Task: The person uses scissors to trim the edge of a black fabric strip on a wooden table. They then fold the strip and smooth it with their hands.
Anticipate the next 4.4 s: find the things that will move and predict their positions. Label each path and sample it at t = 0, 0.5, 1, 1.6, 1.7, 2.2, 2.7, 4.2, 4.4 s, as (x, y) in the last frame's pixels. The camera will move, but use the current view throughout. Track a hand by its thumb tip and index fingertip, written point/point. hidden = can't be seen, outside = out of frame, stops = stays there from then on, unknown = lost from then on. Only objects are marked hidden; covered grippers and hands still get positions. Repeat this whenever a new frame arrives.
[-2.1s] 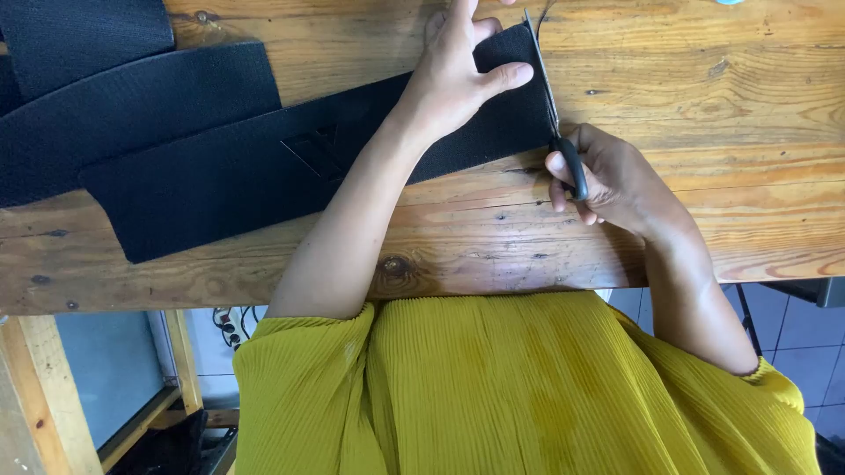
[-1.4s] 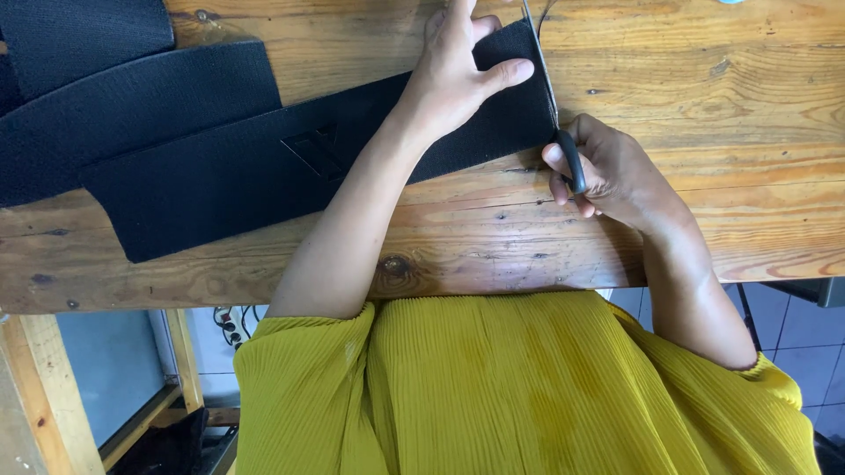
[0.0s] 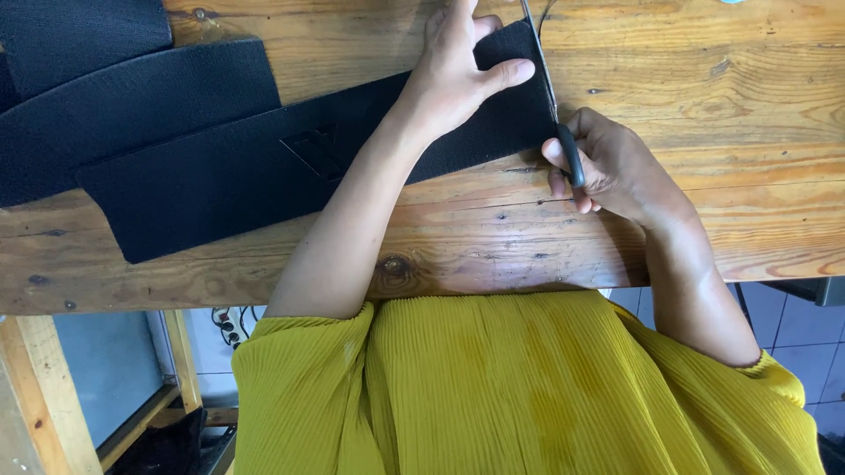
black-handled scissors: (554, 116) (553, 109) (555, 109) (560, 106) (564, 109) (556, 99) stops
left hand: (529, 70)/outside (530, 73)/outside (527, 74)/outside (531, 75)/outside (533, 76)/outside (532, 76)/outside (528, 74)/outside (528, 74)/(497, 18) (530, 73)/(498, 15)
right hand: (543, 146)/(565, 154) (539, 136)/(566, 149) (544, 140)/(564, 149) (549, 139)/(572, 141) (556, 142)/(568, 146) (549, 128)/(568, 137) (541, 130)/(563, 133) stops

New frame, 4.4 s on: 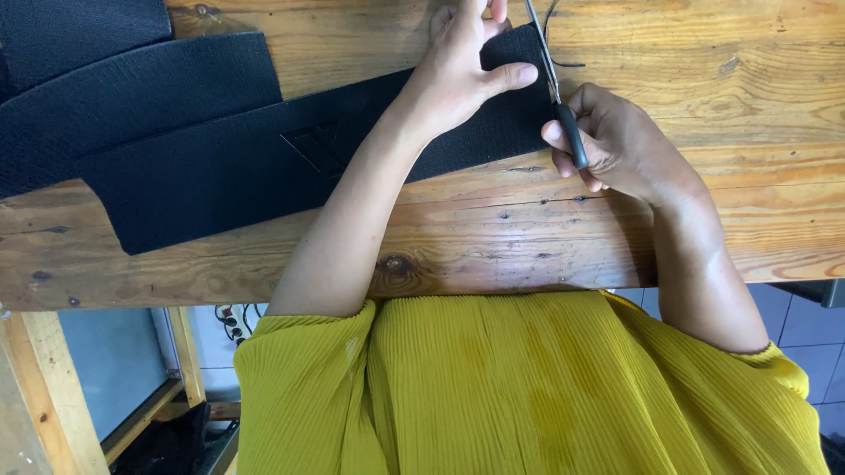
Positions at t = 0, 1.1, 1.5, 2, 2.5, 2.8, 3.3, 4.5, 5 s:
black-handled scissors: (556, 98) (596, 33) (567, 40) (608, 43) (570, 105) (569, 102) (559, 96) (577, 98) (559, 98)
left hand: (535, 74)/(504, 14) (540, 69)/(505, 18) (536, 58)/(539, 13) (536, 55)/(530, 44) (533, 52)/(512, 56) (534, 53)/(512, 58) (534, 52)/(516, 62) (539, 55)/(539, 44) (535, 58)/(532, 59)
right hand: (542, 128)/(566, 132) (556, 78)/(604, 23) (537, 85)/(580, 38) (579, 108)/(610, 58) (608, 188)/(591, 151) (550, 149)/(583, 149) (538, 146)/(587, 129) (553, 150)/(598, 132) (537, 152)/(594, 121)

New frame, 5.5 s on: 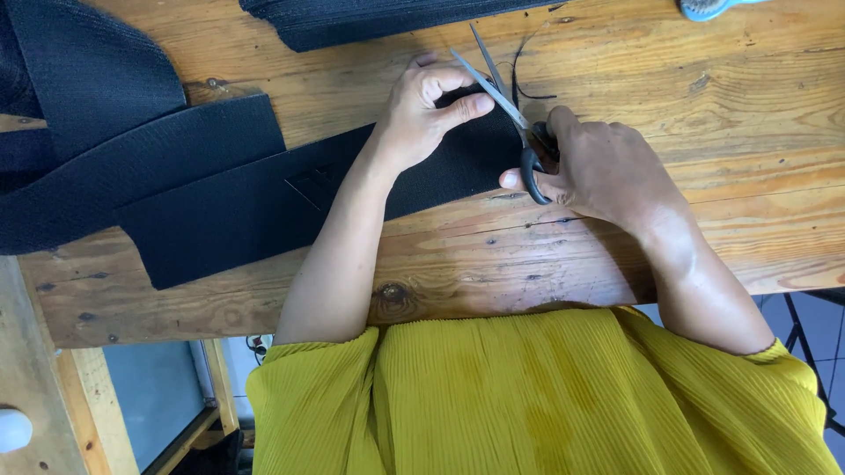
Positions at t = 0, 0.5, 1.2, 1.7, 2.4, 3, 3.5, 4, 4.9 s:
black-handled scissors: (526, 129) (525, 129) (552, 112) (557, 112) (532, 132) (528, 132) (527, 131) (526, 131) (577, 92)
right hand: (504, 183)/(566, 146) (504, 182)/(548, 123) (537, 172)/(558, 147) (541, 172)/(564, 141) (513, 189)/(556, 138) (507, 187)/(558, 141) (508, 188)/(561, 140) (503, 185)/(555, 144) (552, 150)/(574, 120)

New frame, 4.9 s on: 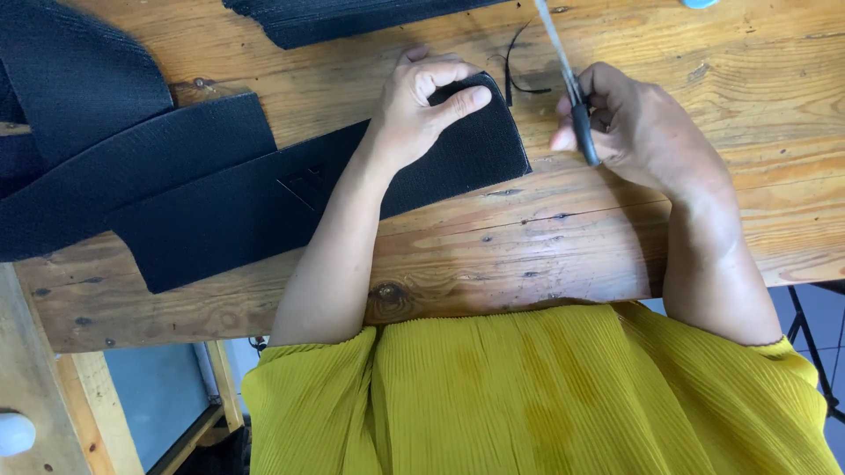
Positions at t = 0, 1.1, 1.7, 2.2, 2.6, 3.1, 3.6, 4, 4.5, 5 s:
black-handled scissors: (572, 86) (558, 92) (551, 102) (565, 78) (555, 88) (544, 98) (558, 89) (587, 78) (595, 54) (581, 78)
black fabric strip with logo: (313, 187) (316, 188) (319, 187) (320, 188) (318, 189) (321, 189) (322, 192) (320, 191) (325, 189) (325, 199)
left hand: (490, 92)/(492, 94) (502, 89)/(494, 82) (497, 98)/(491, 78) (497, 93)/(487, 76) (496, 87)/(487, 75) (494, 84)/(489, 73) (500, 84)/(491, 78) (500, 83)/(491, 79) (495, 80)/(498, 77) (509, 79)/(497, 70)
right hand: (546, 146)/(569, 115) (563, 156)/(589, 105) (569, 142)/(585, 93) (551, 132)/(578, 93) (527, 153)/(540, 119) (526, 159)/(540, 127) (534, 152)/(546, 117) (594, 130)/(607, 85) (617, 91)/(654, 39) (584, 80)/(597, 73)

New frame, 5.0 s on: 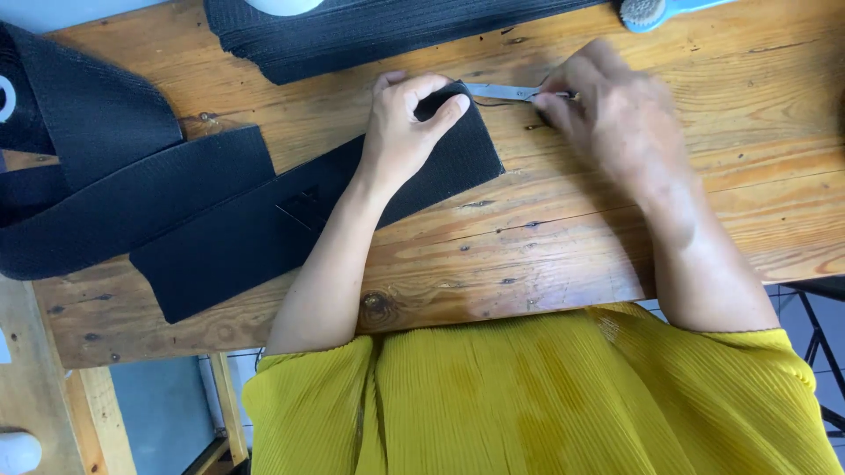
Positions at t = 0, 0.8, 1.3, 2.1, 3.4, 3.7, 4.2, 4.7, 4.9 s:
black-handled scissors: (532, 95) outside stops
black fabric strip with logo: (310, 211) (316, 205) (314, 206) (316, 207) (473, 144) (506, 124) (519, 112) stops
left hand: (469, 99)/(462, 92) (455, 106)/(460, 112) (469, 111)/(468, 104) (475, 105)/(472, 105) (374, 198)/(371, 152) (316, 201)/(316, 157) (312, 180)/(304, 181) stops
right hand: (538, 97)/(548, 90) (480, 181)/(497, 174) (487, 162)/(492, 148) (484, 148)/(517, 160) (659, 42)/(670, 55) (710, 31)/(715, 29) (728, 23)/(741, 33) (732, 21)/(735, 25) (731, 20)/(735, 26)

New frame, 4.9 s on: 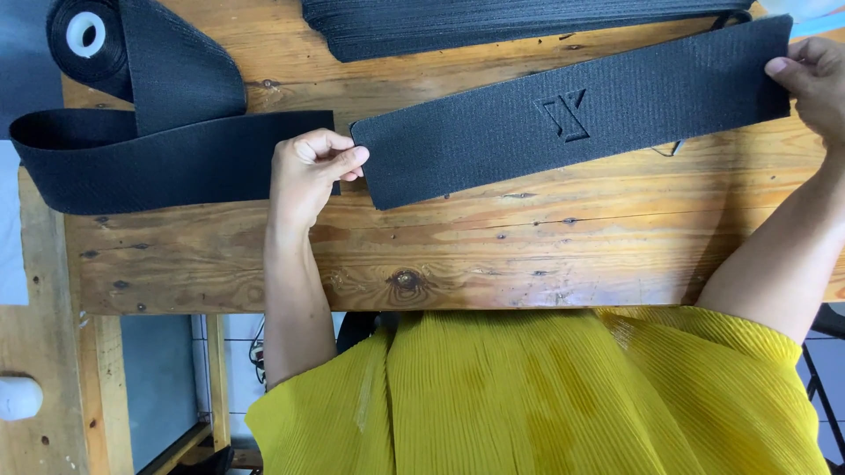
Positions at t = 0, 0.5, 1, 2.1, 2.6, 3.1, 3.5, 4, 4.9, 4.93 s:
black fabric strip with logo: (566, 116) (564, 117) (565, 116) (570, 109) (575, 106) (566, 104) (558, 110) (527, 118) (435, 130) (434, 130)
left hand: (365, 152)/(360, 151) (364, 154)/(358, 154) (364, 154)/(359, 154) (378, 173)/(368, 137) (384, 184)/(367, 137) (369, 175)/(357, 160) (371, 182)/(358, 155) (336, 151)/(327, 156) (235, 137)/(226, 128) (235, 137)/(225, 127)
right hand: (767, 58)/(770, 63) (768, 59)/(771, 66) (770, 57)/(778, 67) (782, 47)/(785, 52) (787, 46)/(791, 54) (780, 51)/(786, 60) (770, 53)/(781, 64) (732, 76)/(735, 83) (633, 128)/(652, 143) (633, 128)/(651, 143)

